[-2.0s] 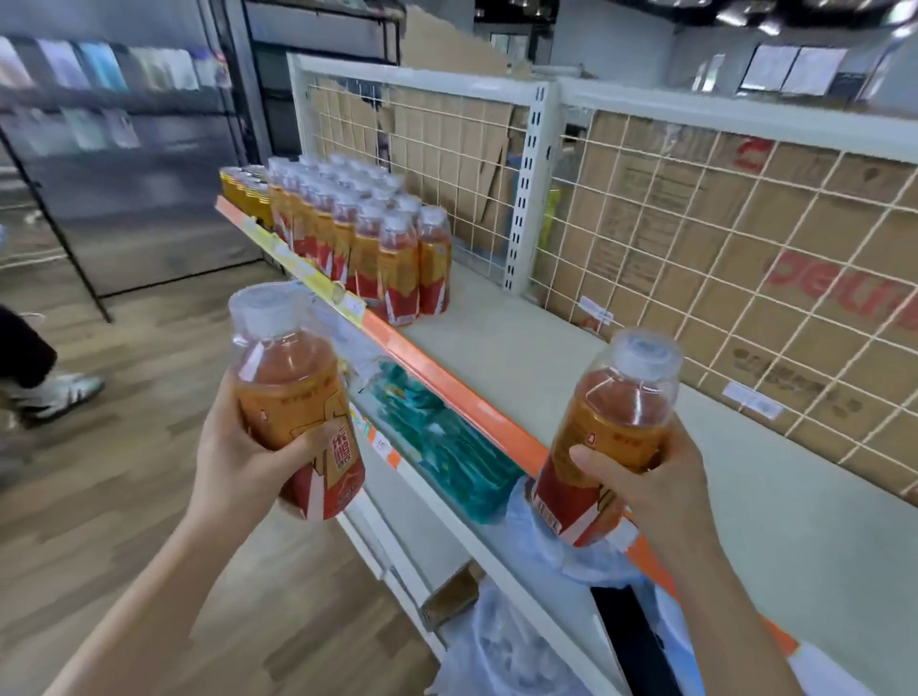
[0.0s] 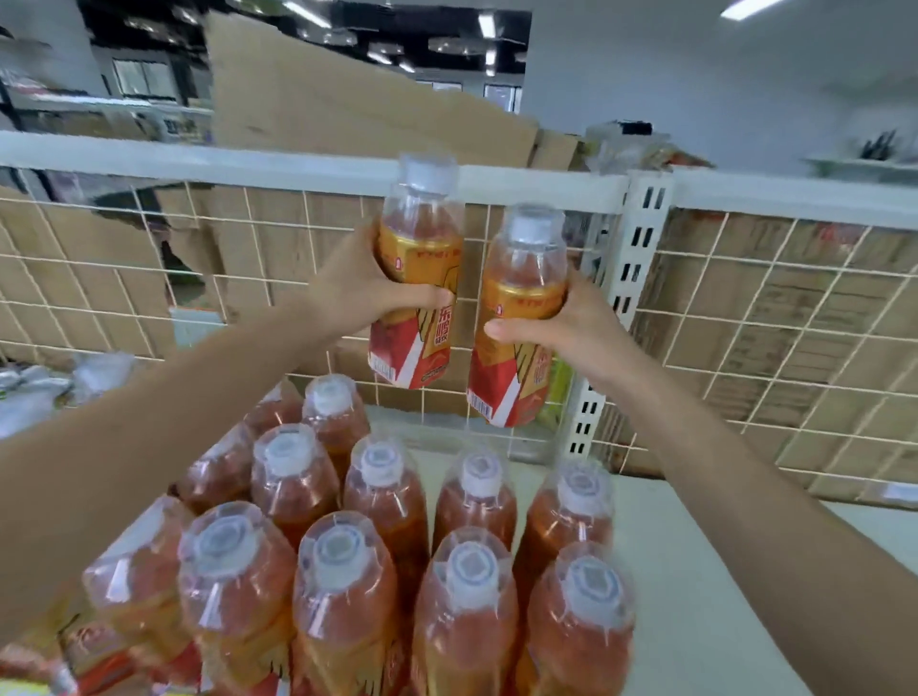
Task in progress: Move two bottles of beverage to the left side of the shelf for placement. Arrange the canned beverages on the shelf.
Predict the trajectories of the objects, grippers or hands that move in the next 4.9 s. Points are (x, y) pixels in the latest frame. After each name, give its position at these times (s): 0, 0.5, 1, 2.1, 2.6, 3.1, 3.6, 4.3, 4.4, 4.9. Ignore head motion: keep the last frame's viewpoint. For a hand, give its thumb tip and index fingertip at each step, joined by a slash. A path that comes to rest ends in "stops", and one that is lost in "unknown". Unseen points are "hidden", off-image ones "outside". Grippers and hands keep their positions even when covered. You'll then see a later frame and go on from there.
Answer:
orange tea bottle: (417, 280) (420, 360) (422, 424) (407, 420) (399, 420) (399, 420) (399, 420) hidden hidden hidden
orange tea bottle: (518, 319) (506, 390) (488, 429) (489, 433) (491, 429) (491, 429) (491, 429) hidden hidden hidden
right hand: (476, 330)/(503, 269) (491, 423)/(490, 361) (480, 477)/(464, 425) (493, 400)/(489, 404) (512, 444)/(518, 385) outside/(479, 594) outside/(99, 670) outside outside outside

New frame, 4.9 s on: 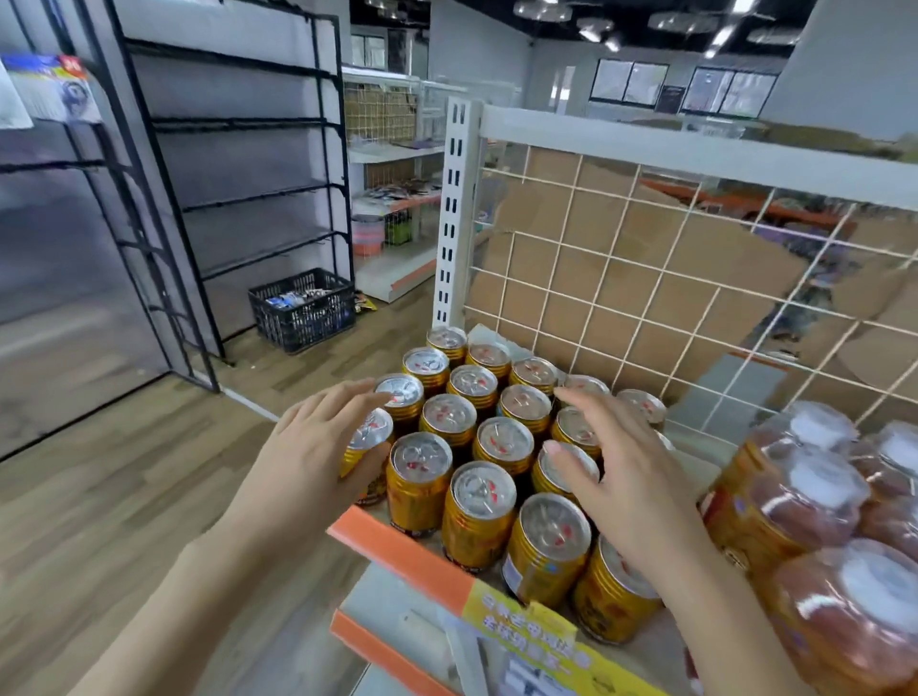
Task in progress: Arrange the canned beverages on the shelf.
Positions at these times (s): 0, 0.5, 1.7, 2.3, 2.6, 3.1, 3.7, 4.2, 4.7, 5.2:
gold drink can: (446, 346) (446, 346) (460, 347) (456, 340) (456, 338) (455, 337) (462, 325) (469, 315) stops
gold drink can: (488, 360) (488, 360) (491, 345) (490, 341) (492, 342) (490, 339) (497, 339) stops
left hand: (388, 446)/(390, 407) (417, 361)/(429, 347) (464, 340)/(493, 330) (470, 336)/(502, 322) (468, 343)/(502, 325) (465, 346)/(503, 325) (496, 352)/(522, 330) (541, 388)/(564, 366) (545, 383)/(565, 366) (566, 372)/(576, 347)
right hand: (544, 437)/(548, 384) (512, 370)/(522, 334) (490, 346)/(504, 322) (493, 351)/(511, 325) (492, 351)/(517, 332) (492, 352)/(521, 334) (542, 353)/(563, 340) (563, 394)/(581, 369) (564, 388)/(586, 365) (579, 379)/(603, 355)

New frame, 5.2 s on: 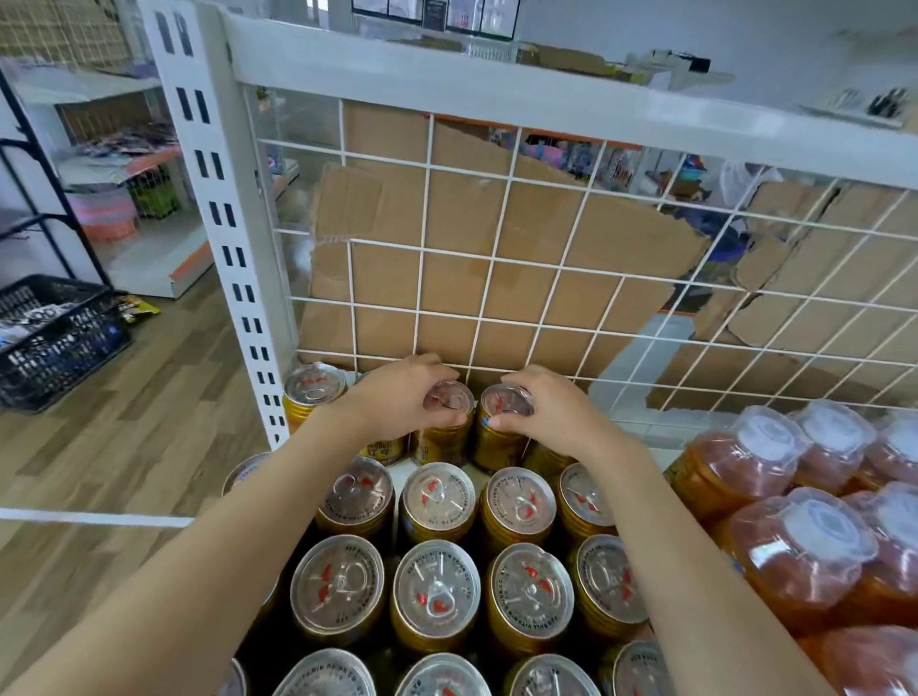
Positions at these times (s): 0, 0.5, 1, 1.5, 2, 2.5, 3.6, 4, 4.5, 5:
gold drink can: (443, 422) (442, 419) (442, 418) (442, 418) (437, 401) stops
gold drink can: (546, 459) (546, 459) (546, 459) (546, 459) (561, 445) (560, 434) (559, 429) stops
left hand: (467, 412)/(464, 369) (468, 424)/(456, 365) (460, 420)/(450, 365) (459, 422)/(450, 369) (500, 399)/(513, 383) (511, 420)/(533, 399) (509, 423)/(526, 403) (510, 421)/(527, 401) (510, 420)/(527, 400) (398, 435)/(411, 393)
right hand: (484, 416)/(497, 370) (474, 413)/(506, 377) (486, 406)/(504, 371) (483, 406)/(505, 374) (540, 410)/(561, 380) (531, 410)/(570, 398) (550, 460)/(563, 470) (565, 438)/(579, 447) (560, 410)/(572, 390) (520, 415)/(531, 368)

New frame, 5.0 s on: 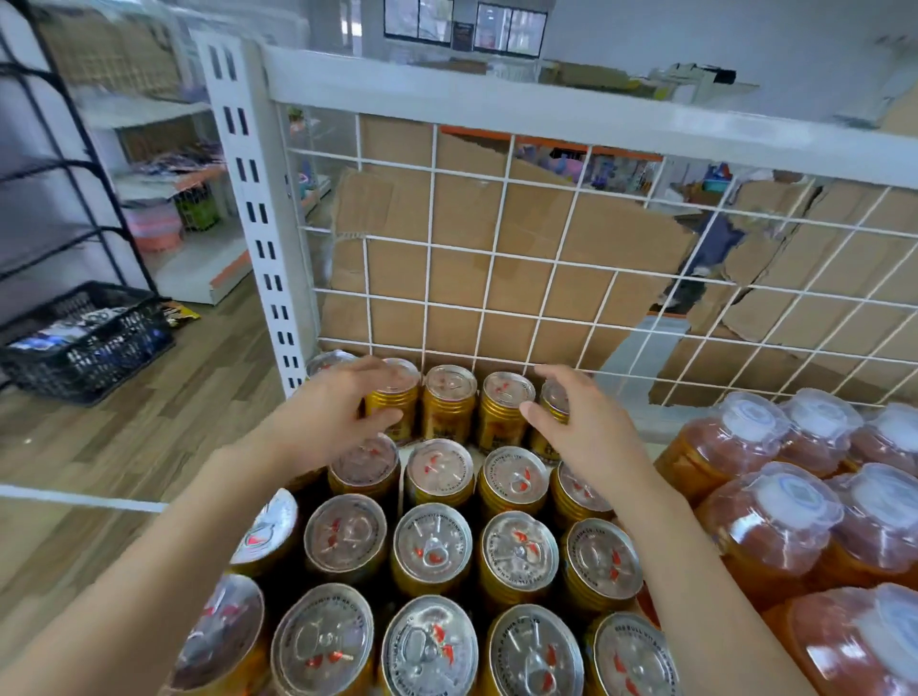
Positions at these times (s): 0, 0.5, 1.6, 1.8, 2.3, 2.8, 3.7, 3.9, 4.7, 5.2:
gold drink can: (282, 449) (276, 458) (299, 438) (301, 439) (307, 439) (311, 437) (314, 424) stops
gold drink can: (364, 468) (373, 461) (373, 444) (367, 443) (352, 443) (331, 445) (356, 462) stops
gold drink can: (439, 475) (439, 475) (439, 475) (439, 475) (439, 475) (439, 475) (443, 474) (444, 466) (443, 451) (442, 452)
gold drink can: (512, 482) (512, 482) (512, 482) (512, 482) (512, 482) (512, 482) (507, 476) (504, 469) (505, 459) (505, 462)
left hand: (406, 410)/(419, 374) (306, 469)/(304, 411) (329, 433)/(333, 379) (334, 433)/(331, 378) (327, 439)/(330, 383) (330, 438)/(327, 383) (459, 492)/(480, 436) (460, 467)/(480, 424) (460, 460)/(478, 396) (458, 467)/(478, 407)
right hand: (517, 395)/(529, 354) (349, 482)/(342, 412) (366, 447)/(371, 377) (366, 448)/(371, 379) (369, 446)/(370, 382) (365, 444)/(371, 384) (482, 488)/(486, 424) (485, 474)/(489, 414) (503, 464)/(496, 406) (510, 463)/(500, 410)

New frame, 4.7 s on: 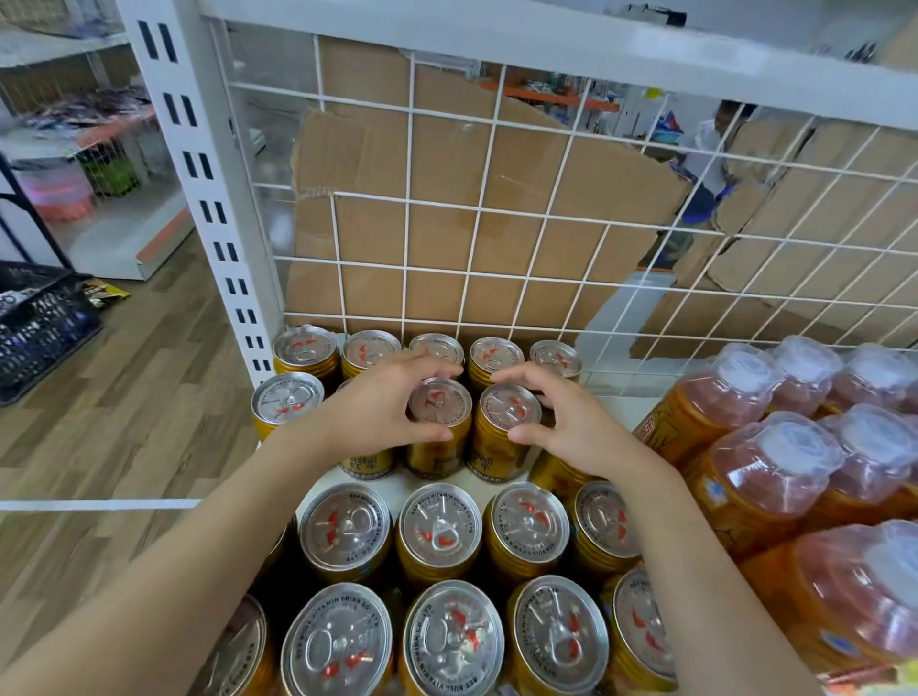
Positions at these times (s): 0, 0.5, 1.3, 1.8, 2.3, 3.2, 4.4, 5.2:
gold drink can: (559, 472) (559, 472) (559, 472) (559, 472) (584, 451) (568, 430) stops
gold drink can: (243, 538) (243, 538) (243, 538) (243, 538) (243, 538) (243, 538) (243, 538) (255, 506)
gold drink can: (346, 535) (346, 535) (346, 535) (346, 535) (346, 535) (346, 535) (346, 535) (346, 515)
left hand: (455, 433)/(468, 365) (454, 441)/(469, 377) (449, 436)/(469, 383) (462, 448)/(475, 391) (520, 400)/(528, 362) (518, 399)/(523, 351) (270, 556)/(275, 486) (275, 513)/(276, 438)
right hand: (499, 434)/(488, 374) (506, 431)/(492, 378) (498, 425)/(499, 381) (497, 420)/(496, 373) (556, 449)/(579, 382) (555, 424)/(573, 371) (534, 533)/(524, 452) (320, 519)/(323, 435)

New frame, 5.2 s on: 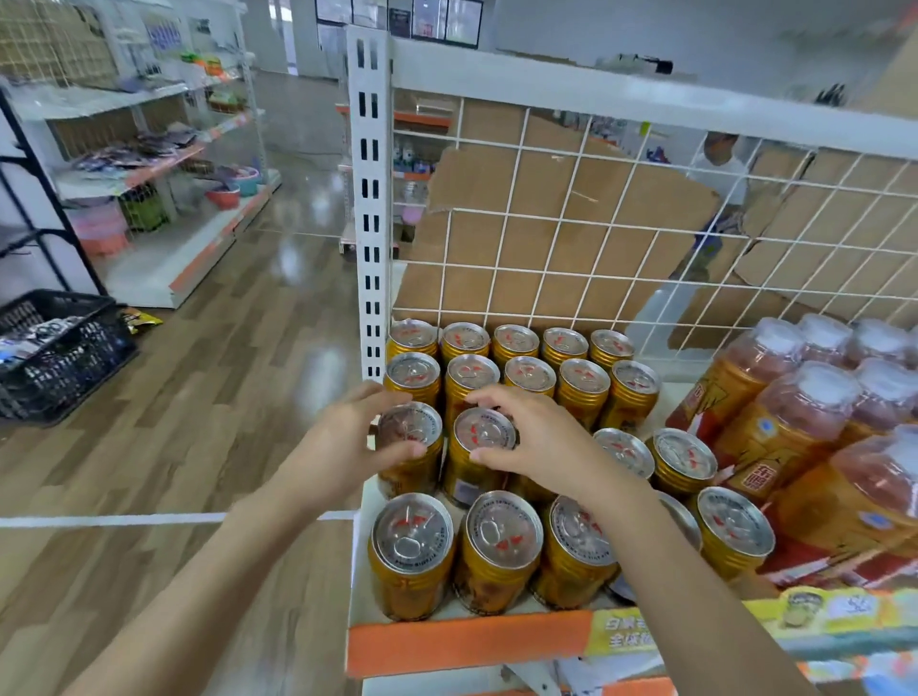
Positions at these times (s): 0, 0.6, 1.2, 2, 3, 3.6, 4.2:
gold drink can: (409, 445) (413, 442) (414, 440) (413, 440) (413, 439) (411, 422) (411, 422)
gold drink can: (478, 452) (478, 443) (478, 444) (478, 444) (483, 457) (622, 442) (622, 442)
gold drink can: (528, 487) (528, 487) (528, 487) (528, 487) (528, 487) (528, 487) (528, 454)
left hand: (427, 448)/(416, 396) (434, 442)/(417, 397) (427, 457)/(404, 403) (415, 491)/(401, 428) (411, 492)/(399, 429) (565, 438)/(550, 403) (579, 465)/(575, 400)
right hand: (464, 451)/(457, 390) (471, 443)/(470, 385) (468, 445)/(472, 378) (485, 437)/(471, 388) (473, 436)/(476, 381) (664, 457)/(653, 413) (615, 472)/(597, 414)

